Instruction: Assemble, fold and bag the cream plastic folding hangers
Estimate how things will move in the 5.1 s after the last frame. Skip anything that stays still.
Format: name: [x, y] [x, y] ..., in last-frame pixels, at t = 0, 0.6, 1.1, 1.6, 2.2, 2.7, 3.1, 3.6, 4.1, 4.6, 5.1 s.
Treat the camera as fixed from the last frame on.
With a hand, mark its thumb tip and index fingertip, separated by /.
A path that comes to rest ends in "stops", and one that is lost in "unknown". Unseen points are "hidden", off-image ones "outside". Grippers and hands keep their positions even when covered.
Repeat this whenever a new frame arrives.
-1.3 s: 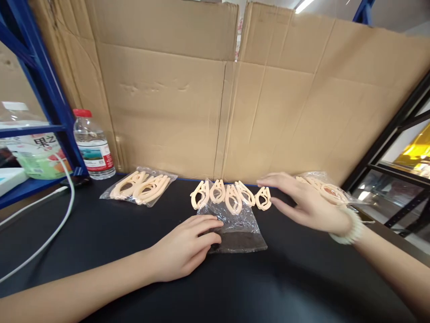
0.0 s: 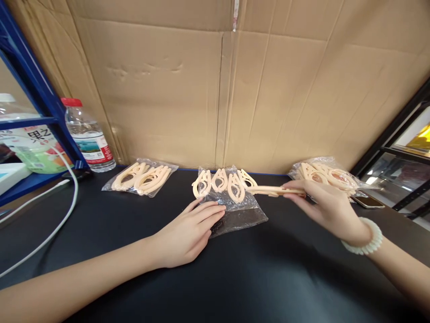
clear plastic bag: [232, 208] [234, 226] [227, 225] [224, 231] [225, 233] [225, 232] [226, 234] [227, 235] [229, 236] [231, 236] [238, 236]
cream folding hanger: [274, 190] [253, 237] [246, 230] [238, 220] [232, 218] [232, 217] [235, 218] [235, 218] [238, 216] [247, 215] [243, 214]
left hand: [207, 230]/[228, 216] [213, 264]/[244, 235] [211, 272]/[246, 241] [220, 297]/[256, 262] [219, 299]/[253, 259] [219, 303]/[254, 261] [219, 301]/[254, 262] [218, 302]/[252, 263] [221, 301]/[255, 264] [221, 302]/[256, 267] [223, 300]/[257, 266]
right hand: [290, 195]/[283, 190] [264, 272]/[251, 260] [262, 264]/[250, 257] [260, 261]/[250, 253] [262, 266]/[246, 254] [257, 264]/[244, 252] [262, 258]/[250, 245] [266, 248]/[245, 234] [267, 244]/[247, 235] [261, 260]/[253, 245] [273, 213]/[261, 209]

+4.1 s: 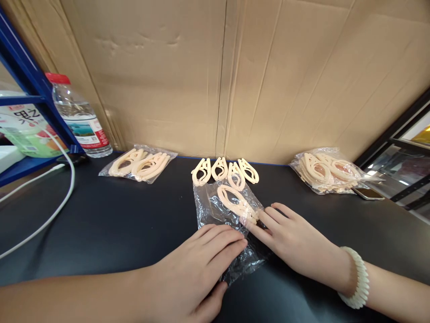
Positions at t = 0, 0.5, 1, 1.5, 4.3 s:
clear plastic bag: [228, 223] [230, 222] [238, 223] [238, 227] [236, 226]
cream folding hanger: [237, 204] [247, 203] [241, 205] stops
cream folding hanger: [249, 171] [249, 171] [249, 171] [249, 172] [265, 285]
left hand: [219, 283]/[253, 249] [219, 284]/[255, 252] [221, 282]/[256, 252] [220, 287]/[257, 256] [218, 241]/[228, 238]
right hand: [266, 231]/[246, 222] [260, 246]/[252, 232] [274, 201]/[262, 197] [253, 165]/[238, 162] outside

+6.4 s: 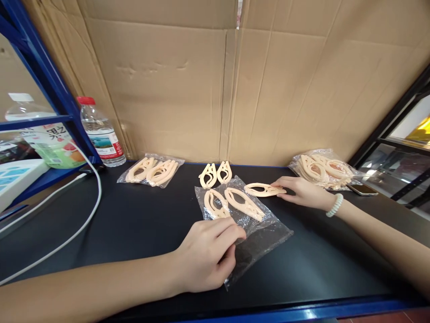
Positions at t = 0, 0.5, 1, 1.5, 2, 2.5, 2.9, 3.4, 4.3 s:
cream folding hanger: [265, 190] [301, 206] [304, 239] [275, 235] [246, 202] [240, 197] stops
left hand: [230, 245]/[244, 245] [237, 248]/[251, 250] [237, 254]/[240, 252] [235, 246]/[244, 243] [232, 244]/[244, 243] [232, 248]/[241, 248] [231, 247]/[237, 252] [228, 254]/[234, 256] [230, 245]/[236, 247]
right hand: [278, 192]/[270, 189] [327, 199]/[315, 192] [336, 237]/[325, 231] [326, 267]/[295, 255] [262, 231]/[257, 229] [259, 221]/[253, 221] [244, 170]/[232, 168] [239, 172]/[232, 170] unknown

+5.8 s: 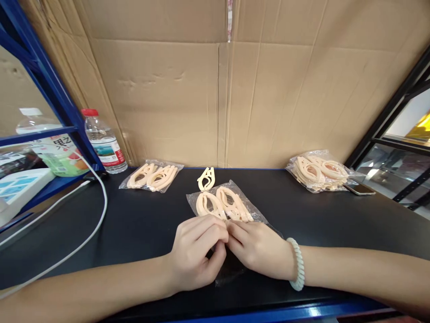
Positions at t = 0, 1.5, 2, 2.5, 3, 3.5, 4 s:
clear plastic bag: [227, 220] [234, 227] [236, 219] [233, 218] stops
cream folding hanger: [206, 179] [241, 173] [274, 250] [248, 228] [232, 197] stops
left hand: [222, 237]/[229, 247] [222, 258]/[232, 263] [225, 239]/[236, 236] [220, 231]/[240, 216] [217, 235]/[241, 221] [222, 257]/[236, 244] [217, 246]/[227, 251]
right hand: [228, 239]/[226, 241] [251, 171]/[246, 171] [335, 283]/[306, 274] [266, 261]/[260, 263] [245, 214]/[249, 221] [270, 193]/[259, 192] [266, 210]/[257, 206]

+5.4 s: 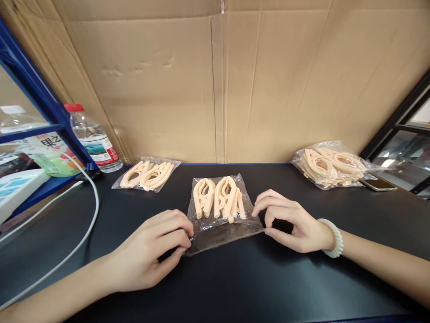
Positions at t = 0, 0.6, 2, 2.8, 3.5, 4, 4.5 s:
clear plastic bag: [220, 214] [220, 210] [220, 205] [217, 218] [211, 317] [146, 217] [132, 167]
cream folding hanger: [204, 197] [203, 205] [203, 199] [200, 212] [187, 288] [134, 217] [119, 168]
cream folding hanger: [227, 197] [229, 205] [227, 199] [226, 209] [228, 284] [174, 204] [149, 167]
left hand: [185, 240]/[192, 250] [187, 222]/[185, 230] [186, 216]/[192, 222] [171, 280]/[194, 250] outside [102, 174]/[102, 182] [111, 136]/[110, 136]
right hand: [267, 227]/[275, 236] [255, 217]/[267, 220] [256, 214]/[238, 216] [274, 250]/[249, 235] outside [171, 167]/[178, 179] [153, 143]/[159, 142]

